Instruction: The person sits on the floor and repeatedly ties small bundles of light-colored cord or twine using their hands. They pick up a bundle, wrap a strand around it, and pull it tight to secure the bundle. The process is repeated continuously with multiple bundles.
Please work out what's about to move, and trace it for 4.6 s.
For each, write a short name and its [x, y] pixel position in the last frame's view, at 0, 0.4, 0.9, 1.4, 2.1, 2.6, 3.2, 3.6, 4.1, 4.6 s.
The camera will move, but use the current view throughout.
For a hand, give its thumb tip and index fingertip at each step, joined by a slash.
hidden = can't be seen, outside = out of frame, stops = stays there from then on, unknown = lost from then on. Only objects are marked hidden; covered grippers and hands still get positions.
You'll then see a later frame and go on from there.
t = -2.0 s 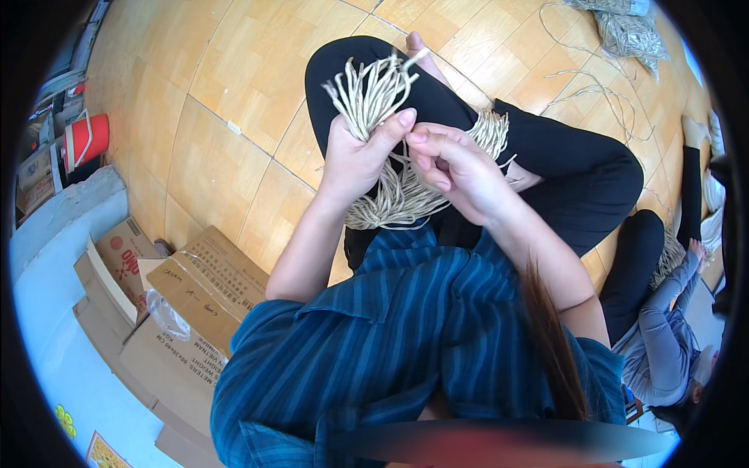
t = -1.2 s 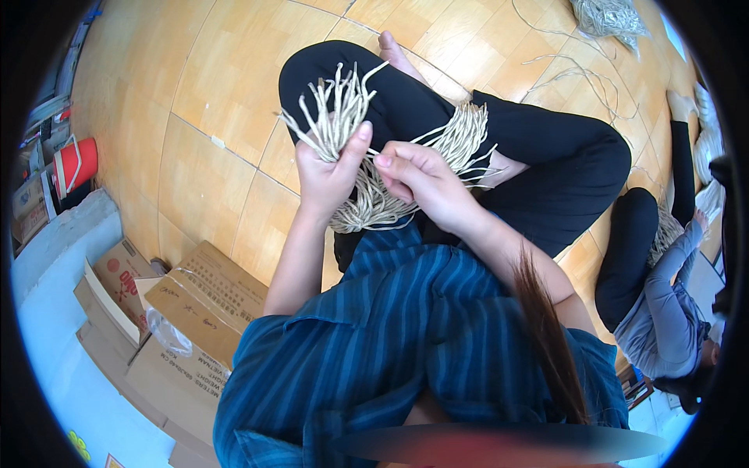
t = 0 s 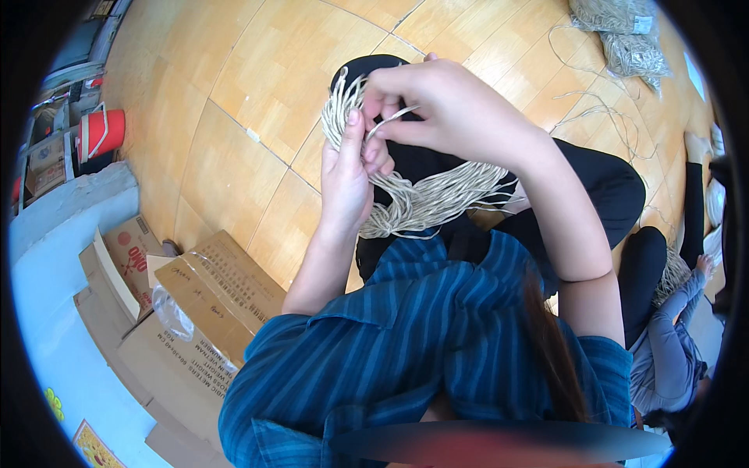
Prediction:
bundle of beige cords: [396, 201] [401, 198] [407, 199] [400, 199] [416, 203] [411, 202] [407, 198] [410, 201] [415, 205] [410, 201]
left hand: [346, 109]/[373, 123] [356, 103]/[383, 114] [413, 121]/[411, 133] [399, 120]/[411, 123] [441, 127]/[440, 144] [436, 132]/[438, 147] [408, 112]/[401, 130] [416, 117]/[414, 118] [423, 129]/[418, 136] [345, 118]/[394, 120]
right hand: [387, 120]/[386, 111] [436, 128]/[433, 119] [441, 139]/[438, 123] [456, 166]/[474, 164] [439, 153]/[454, 171] [430, 150]/[428, 173] [427, 148]/[431, 178] [445, 162]/[441, 191] [454, 181]/[450, 211] [424, 111]/[439, 128]

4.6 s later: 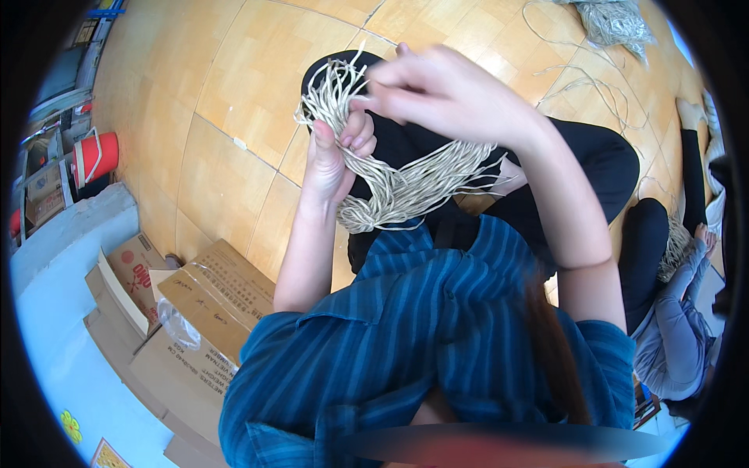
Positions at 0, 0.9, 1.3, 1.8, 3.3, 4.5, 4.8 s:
bundle of beige cords: [384, 192] [384, 193] [386, 192] [381, 190] [383, 198] [396, 202] [409, 201]
left hand: [309, 118]/[362, 114] [335, 108]/[369, 96] [381, 111]/[388, 120] [356, 106]/[365, 91] [340, 128]/[342, 152] [371, 166]/[368, 191] [377, 164]/[373, 189]
right hand: [383, 100]/[404, 116] [461, 132]/[463, 120] [420, 117]/[429, 111] [444, 112]/[451, 104] [418, 124]/[431, 157] [445, 177]/[457, 209] [455, 181]/[451, 204]

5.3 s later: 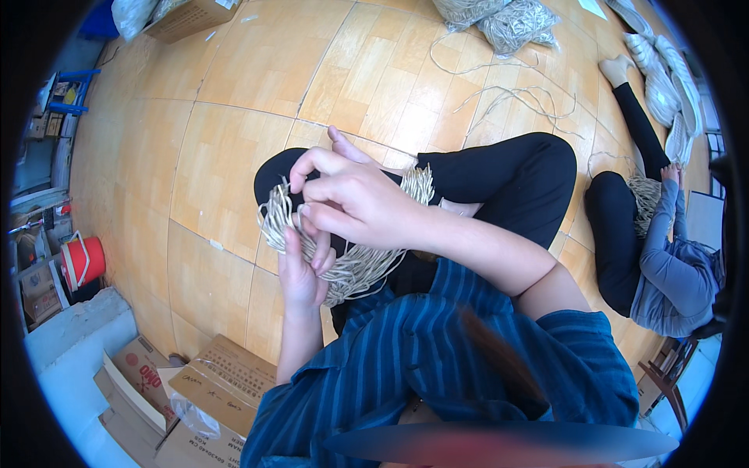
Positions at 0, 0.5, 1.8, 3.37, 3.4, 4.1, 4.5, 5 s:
bundle of beige cords: [349, 267] [341, 267] [348, 268] [339, 285] [339, 288] [346, 268] [333, 271] [336, 271]
left hand: [288, 223]/[305, 221] [272, 207]/[294, 204] [309, 197]/[328, 185] [352, 264]/[350, 257] [352, 266]/[350, 260] [320, 232]/[309, 250] [306, 217]/[302, 234] [310, 220]/[306, 235]
right hand: [310, 213]/[325, 219] [309, 144]/[306, 139] [345, 223]/[350, 221] [357, 263]/[378, 283] [360, 269]/[380, 287] [370, 240]/[384, 262] [336, 257]/[354, 276] [344, 263]/[363, 280]

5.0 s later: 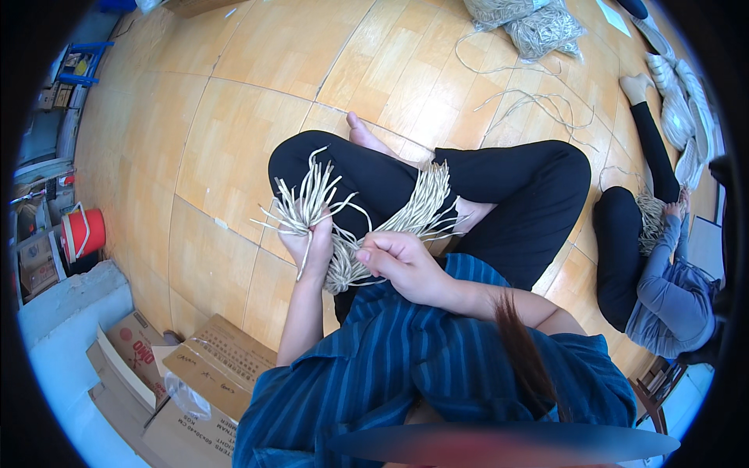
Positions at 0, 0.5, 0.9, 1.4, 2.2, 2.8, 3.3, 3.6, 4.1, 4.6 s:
bundle of beige cords: [346, 260] [352, 257] [348, 258] [357, 256] [358, 256] [358, 266] [359, 262] [365, 264] [361, 271] [359, 258]
left hand: [324, 205]/[319, 221] [289, 201]/[303, 217] [263, 208]/[287, 195] [303, 191]/[334, 168] [359, 204]/[362, 210] [371, 212]/[370, 224] [340, 192]/[336, 196] [349, 204]/[340, 212] [346, 199]/[339, 209] [284, 195]/[302, 212]
right hand: [358, 253]/[375, 271] [388, 165]/[384, 163] [416, 177]/[425, 173] [334, 175]/[335, 173] [366, 194]/[372, 214] [365, 242]/[372, 253] [351, 226]/[364, 245] [364, 232]/[375, 252] [356, 252]/[364, 264] [395, 154]/[400, 159]

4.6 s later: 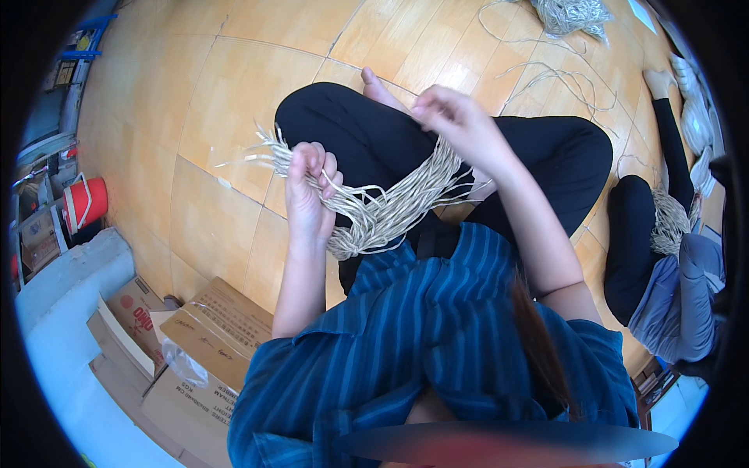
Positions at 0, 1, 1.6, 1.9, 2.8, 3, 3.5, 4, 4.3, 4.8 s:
left hand: [290, 147]/[309, 166] [346, 141]/[360, 128] [383, 174]/[386, 169] [379, 171]/[381, 183] [351, 164]/[349, 168] [355, 167]/[351, 169] [341, 155]/[332, 144] [293, 128]/[292, 162] [282, 129]/[285, 159] [299, 133]/[310, 147]
right hand: [413, 110]/[418, 116] [374, 155]/[377, 151] [385, 163]/[396, 175] [388, 196]/[408, 206] [374, 190]/[391, 216] [380, 194]/[396, 219] [511, 150]/[497, 169] [599, 170]/[596, 172] [578, 168]/[580, 164] [617, 147]/[618, 139]

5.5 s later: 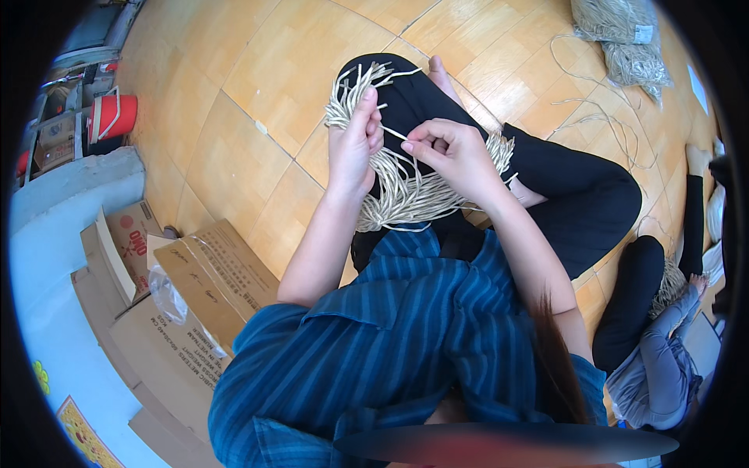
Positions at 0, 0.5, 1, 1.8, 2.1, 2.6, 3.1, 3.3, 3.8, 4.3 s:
bundle of beige cords: [398, 197] [411, 198] [416, 192] [406, 195] [401, 195] [407, 194] stops
single beige cord strand: [400, 136] [428, 149] hidden [634, 83] [646, 82] [587, 118] [585, 110] stops
left hand: [366, 91]/[376, 114] [382, 106]/[388, 102] [388, 116]/[379, 106] [362, 99]/[375, 107] [340, 94]/[353, 112] [347, 95]/[360, 110] [364, 93]/[377, 109] [388, 98]/[409, 105] [420, 113]/[427, 109] [438, 134]/[440, 129]
right hand: [406, 151]/[413, 147] [436, 130]/[429, 136] unknown

